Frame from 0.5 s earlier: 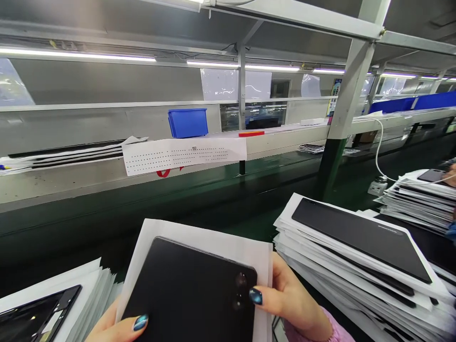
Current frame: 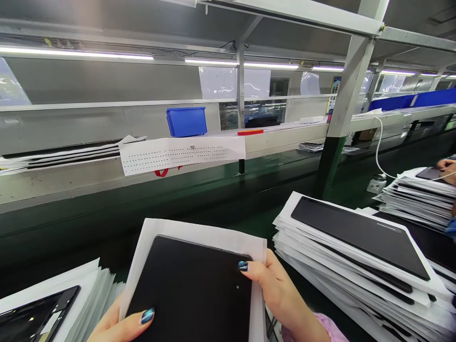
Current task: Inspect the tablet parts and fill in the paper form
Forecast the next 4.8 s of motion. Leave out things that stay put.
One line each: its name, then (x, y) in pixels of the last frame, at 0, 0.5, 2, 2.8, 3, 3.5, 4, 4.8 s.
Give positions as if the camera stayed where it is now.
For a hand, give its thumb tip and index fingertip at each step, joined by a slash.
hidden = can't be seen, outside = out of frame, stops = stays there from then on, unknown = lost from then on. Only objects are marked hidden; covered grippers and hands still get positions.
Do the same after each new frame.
black tablet housing with blue inner film: (192, 299) hidden (164, 285) (171, 290) (187, 294) (194, 288) (201, 293) (207, 305)
white foam sheet: (203, 237) hidden (127, 338) (112, 335) (126, 331) (136, 331) (129, 326) (138, 340)
right hand: (239, 260)/(233, 256) (244, 232)/(245, 240) (216, 294)/(188, 305) (219, 248)/(222, 262) (210, 250)/(205, 265) (216, 243)/(208, 242) (229, 256)/(233, 227) unknown

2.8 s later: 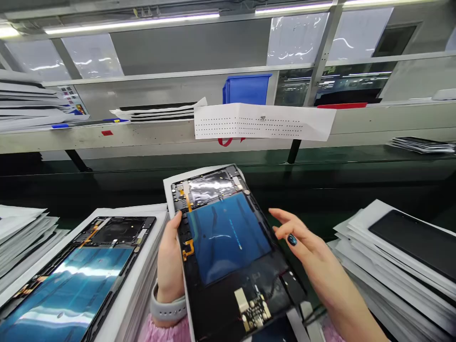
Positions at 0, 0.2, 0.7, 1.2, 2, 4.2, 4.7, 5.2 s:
black tablet housing with blue inner film: (232, 252) (247, 261) (256, 260) (261, 267) (263, 279) (271, 298) (265, 282) (260, 272)
white foam sheet: (180, 261) (189, 264) (197, 268) (191, 262) (194, 273) (195, 283) (196, 270) (197, 265)
left hand: (186, 223)/(182, 211) (196, 213)/(203, 204) (200, 215)/(220, 212) (201, 231)/(207, 217) (196, 238)/(193, 215) (191, 234)/(189, 231) (203, 226)/(212, 222) (200, 228)/(198, 220)
right hand: (282, 233)/(279, 247) (270, 231)/(259, 242) (279, 226)/(266, 222) (300, 246)/(294, 216) unknown

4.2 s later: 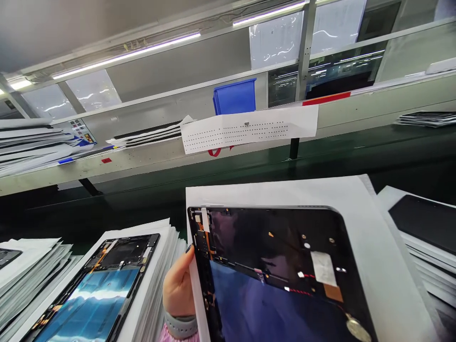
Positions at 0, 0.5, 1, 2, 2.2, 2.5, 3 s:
black tablet housing with blue inner film: (278, 309) (266, 292) (260, 282) (257, 286) stops
white foam sheet: (199, 299) (197, 286) (196, 281) (194, 277) (195, 276) (195, 274) (199, 273)
left hand: (192, 248)/(189, 246) (201, 239)/(210, 234) (198, 241)/(197, 233) (200, 236)/(201, 229) (201, 229)/(209, 221) (204, 238)/(200, 223) (209, 238)/(215, 232)

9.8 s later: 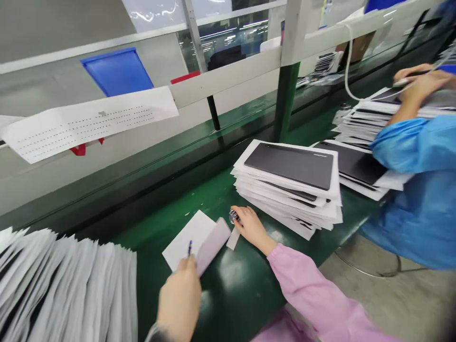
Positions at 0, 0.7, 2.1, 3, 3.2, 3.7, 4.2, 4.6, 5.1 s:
printed paper form: hidden (210, 250) (176, 248) (174, 250) (170, 248) (164, 248) stops
black and blue pen: hidden (211, 256) (199, 274) (202, 261) (203, 243) stops
blue and yellow pen cap: hidden (220, 246) (182, 268) (191, 283) stops
right hand: (236, 219)/(229, 210) (238, 215)/(232, 202) (188, 272)/(183, 276) (195, 265)/(191, 259) (193, 245)/(191, 242) (190, 248)/(195, 255) (188, 252)/(199, 254) (190, 252)/(201, 254) (193, 250)/(201, 253)

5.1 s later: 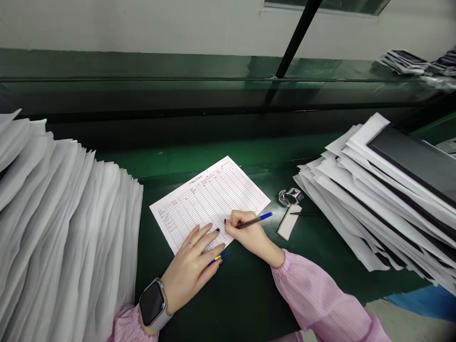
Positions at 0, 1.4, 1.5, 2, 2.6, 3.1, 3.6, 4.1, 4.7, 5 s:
printed paper form: (209, 209) (209, 209) (209, 209) (209, 209) (209, 209) (217, 217) (216, 212) (217, 208) stops
black and blue pen: (250, 222) (240, 223) (240, 223) (236, 217) (230, 211) (241, 194) (220, 212) (220, 222) (213, 222) (212, 225)
blue and yellow pen cap: (221, 256) (222, 259) (222, 261) (225, 268) (226, 269) (229, 274) (218, 280) (212, 276) stops
left hand: (216, 257)/(227, 247) (218, 262)/(223, 254) (219, 262)/(222, 254) (225, 270)/(228, 260) (225, 270)/(228, 260) (228, 276)/(232, 263) (218, 283)/(225, 269) (211, 278)/(218, 264) stops
right hand: (226, 221)/(240, 230) (234, 217)/(220, 207) (232, 219)/(219, 210) (225, 210)/(218, 200) (205, 205)/(207, 206) (209, 199)/(220, 210) (190, 232)/(208, 235) (184, 231)/(201, 236) (188, 227)/(204, 236) (188, 228)/(203, 237)

